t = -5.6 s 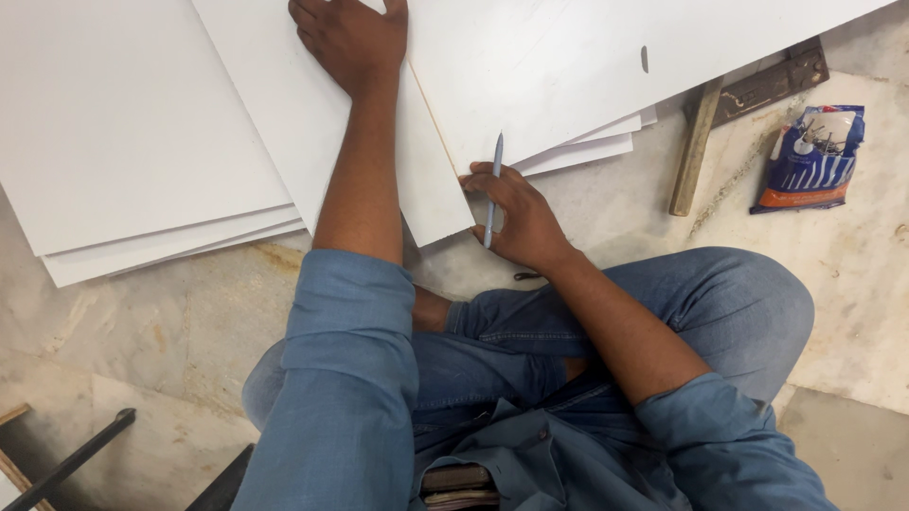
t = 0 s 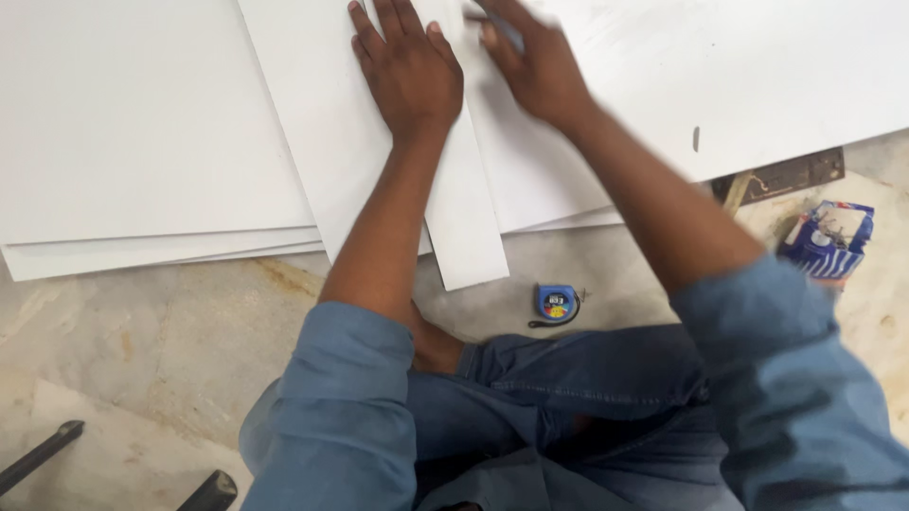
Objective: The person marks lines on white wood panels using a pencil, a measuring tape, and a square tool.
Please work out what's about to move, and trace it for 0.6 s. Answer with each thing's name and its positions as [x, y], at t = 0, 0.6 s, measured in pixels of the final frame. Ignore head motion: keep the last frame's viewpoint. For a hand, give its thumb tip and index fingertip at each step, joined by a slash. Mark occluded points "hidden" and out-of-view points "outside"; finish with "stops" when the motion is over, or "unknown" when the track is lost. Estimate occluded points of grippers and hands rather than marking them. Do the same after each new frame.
blue-grey pencil: [490, 20] [527, 237]
right hand: [490, 24]/outside [508, 289]/[511, 230]

